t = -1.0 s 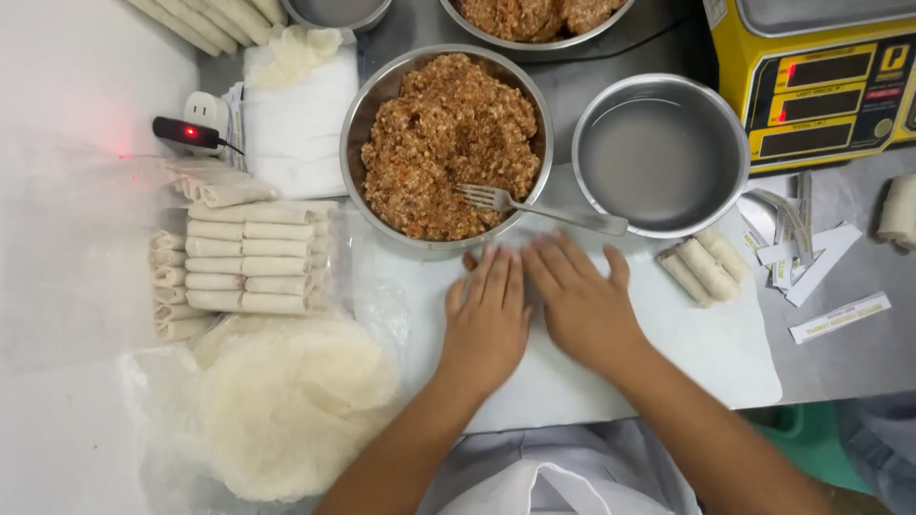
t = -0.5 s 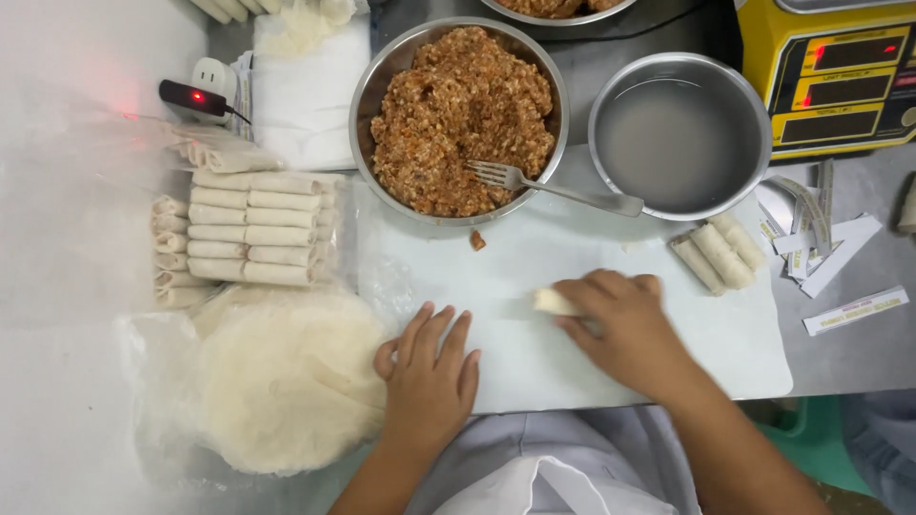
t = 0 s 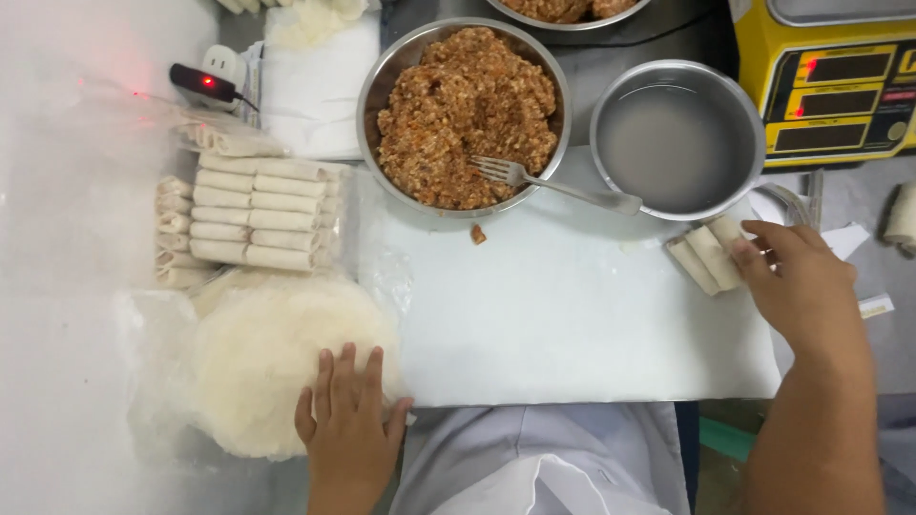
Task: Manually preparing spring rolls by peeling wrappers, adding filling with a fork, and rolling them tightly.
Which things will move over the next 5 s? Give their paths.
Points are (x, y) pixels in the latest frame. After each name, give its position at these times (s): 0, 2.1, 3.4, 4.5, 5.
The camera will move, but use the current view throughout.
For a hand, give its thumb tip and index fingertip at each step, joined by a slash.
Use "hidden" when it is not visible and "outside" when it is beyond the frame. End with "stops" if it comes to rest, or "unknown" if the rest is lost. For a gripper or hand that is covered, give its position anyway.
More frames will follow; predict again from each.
finished spring roll: (763, 252) (742, 248) stops
thin spring roll wrapper: hidden (295, 351) (359, 313) (452, 383) (585, 359)
left hand: (404, 395)/(375, 353) (393, 426)/(398, 409) (313, 289)/(309, 292) (404, 408)/(420, 397) (496, 383)/(516, 373)
right hand: (743, 246)/(746, 231) (545, 142)/(529, 117) (388, 313)/(405, 280) (448, 370)/(437, 318) (666, 376)/(663, 379)

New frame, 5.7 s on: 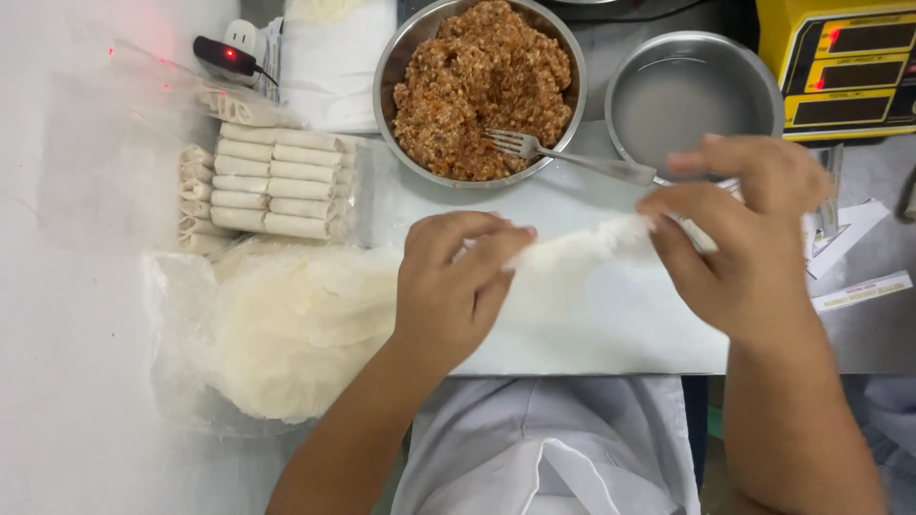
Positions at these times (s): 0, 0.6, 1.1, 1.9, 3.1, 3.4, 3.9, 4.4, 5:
thin spring roll wrapper: (584, 265) (553, 311) (552, 306) stops
left hand: (495, 259)/(526, 240) (511, 368)/(520, 367) (533, 372)/(535, 376) (525, 371)/(526, 382) (533, 365)/(524, 376) (528, 362)/(519, 378) (531, 360)/(516, 379) (529, 358)/(516, 380) (523, 356)/(522, 375)
right hand: (651, 210)/(642, 217) (584, 384)/(579, 393) (573, 417)/(560, 373) (558, 412)/(537, 364) (594, 377)/(567, 343) (695, 184)/(693, 142) (684, 170)/(686, 133) (547, 256)/(538, 209) (562, 197)/(573, 192)

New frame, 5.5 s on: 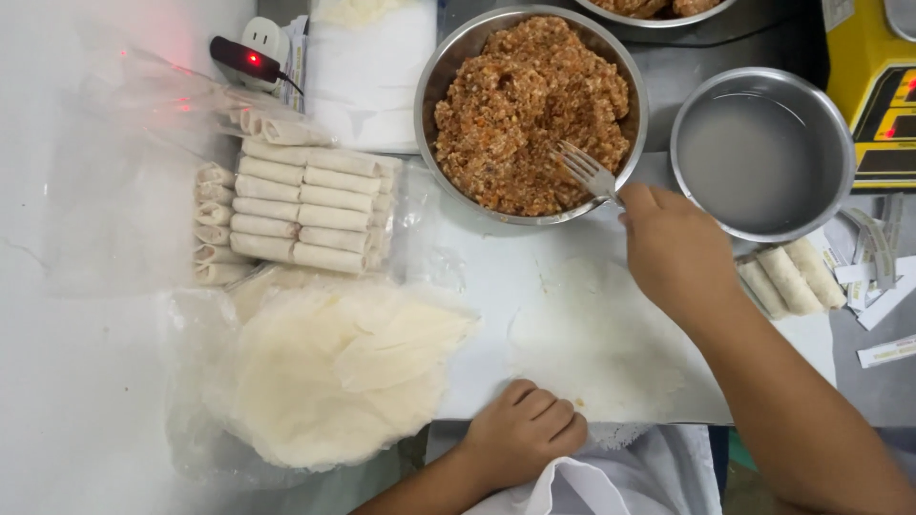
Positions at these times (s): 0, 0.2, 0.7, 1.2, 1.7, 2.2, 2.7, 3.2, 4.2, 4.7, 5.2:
metal fork: (620, 202) (621, 131) (585, 139) (631, 178) (663, 389) (668, 398) (664, 403) (675, 378) (618, 198) stops
left hand: (570, 409)/(568, 425) (570, 409)/(567, 424) (571, 413)/(568, 427) (571, 412)/(572, 423) (571, 432)/(574, 441) (564, 424)/(572, 442) (562, 424)/(571, 445) (570, 419)/(571, 442) (582, 352)/(578, 328) (593, 394)/(590, 364) (590, 399)/(585, 386)
right hand: (637, 218)/(635, 207) (687, 154)/(642, 139) (655, 133)/(605, 142) (636, 172)/(641, 196) (652, 382)/(679, 396) (670, 392)/(700, 405) (660, 401)/(688, 411) (676, 373)/(704, 391) (632, 368)/(610, 346) (607, 392)/(594, 367) (606, 397)/(603, 365)

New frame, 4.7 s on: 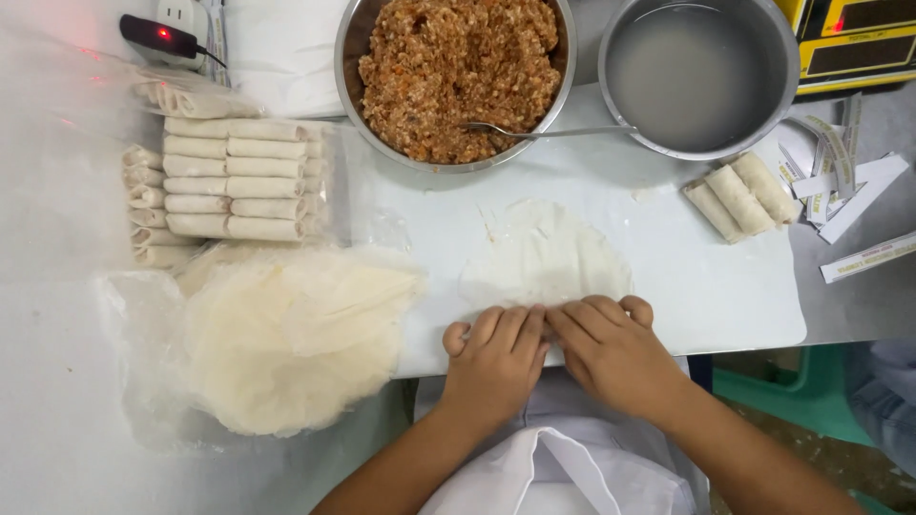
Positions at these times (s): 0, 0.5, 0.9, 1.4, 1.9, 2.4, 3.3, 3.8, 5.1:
thin spring roll wrapper: (545, 289) (548, 293) (549, 288) (547, 290) (548, 287) (561, 284) (540, 274) (532, 274) (539, 289)
left hand: (545, 341)/(540, 312) (542, 346)/(537, 334) (518, 326)/(509, 325) (499, 362)/(506, 316) (464, 326)/(475, 317) (545, 334)/(557, 324) (535, 333)/(541, 327) (530, 333)/(538, 329) (520, 330)/(521, 332)
right hand: (563, 339)/(548, 316) (563, 344)/(557, 313) (580, 321)/(585, 306) (627, 349)/(590, 297) (619, 337)/(611, 309) (615, 331)/(605, 320) (569, 324)/(545, 313) (559, 321)/(539, 299) (530, 254)/(502, 213)

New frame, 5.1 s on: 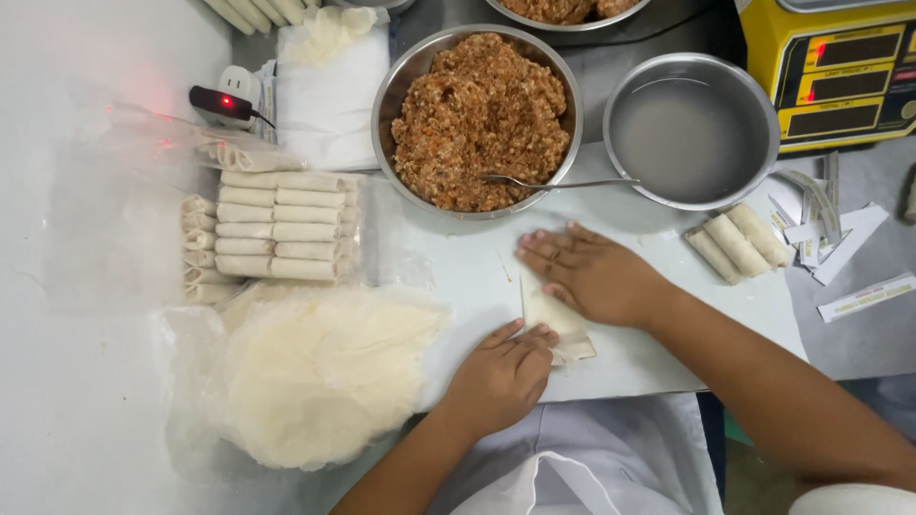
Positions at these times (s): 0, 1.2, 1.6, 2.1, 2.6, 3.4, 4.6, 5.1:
thin spring roll wrapper: (555, 323) (556, 304) (549, 296) (549, 293) (548, 278) (545, 248) (609, 371) (747, 241)
left hand: (538, 362)/(539, 364) (545, 341)/(549, 323) (538, 313)/(541, 300) (537, 309)/(539, 292) (529, 284)/(533, 281) (523, 252)/(534, 245) (571, 388)/(568, 349) (381, 392)/(373, 374)
right hand: (545, 290)/(518, 253) (568, 339)/(566, 325) (566, 313)/(564, 311) (564, 307)/(563, 293) (566, 283)/(565, 283) (560, 249)/(556, 247) (615, 379)/(601, 381) (745, 261)/(768, 235)

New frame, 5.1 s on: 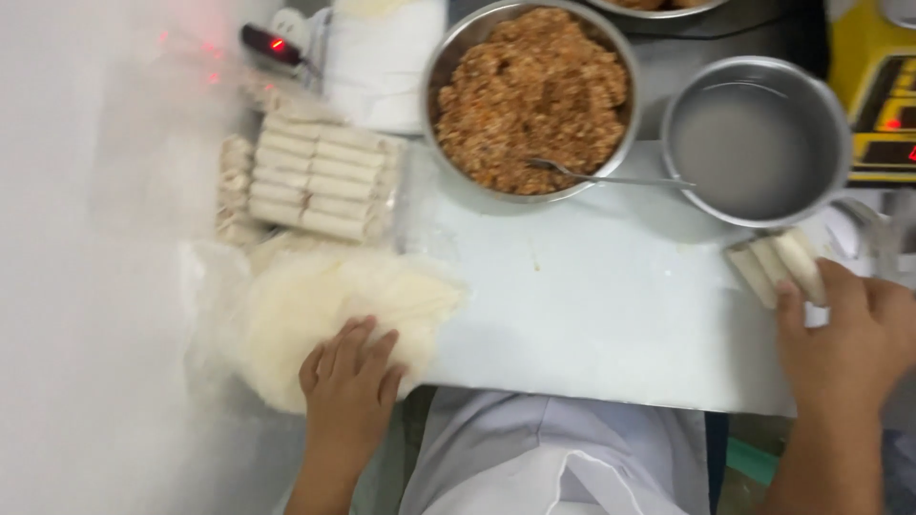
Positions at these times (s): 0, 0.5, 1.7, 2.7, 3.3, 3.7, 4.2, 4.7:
thin spring roll wrapper: (351, 326) (356, 322) (634, 442) (623, 331) (620, 356) (650, 435) (548, 395) (545, 382)
left hand: (398, 358)/(393, 338) (402, 363)/(401, 352) (648, 446)/(632, 419) (585, 399)/(590, 400) (609, 413)/(593, 382) (562, 424)/(598, 407) (544, 459)/(557, 452) (536, 445)/(549, 438)
right hand: (792, 286)/(824, 263) (797, 298)/(857, 266) (629, 431)/(634, 435) (707, 361)/(678, 350) (637, 401)/(611, 395) (733, 437)/(698, 418) (590, 337)/(573, 283) (535, 298)/(528, 248)

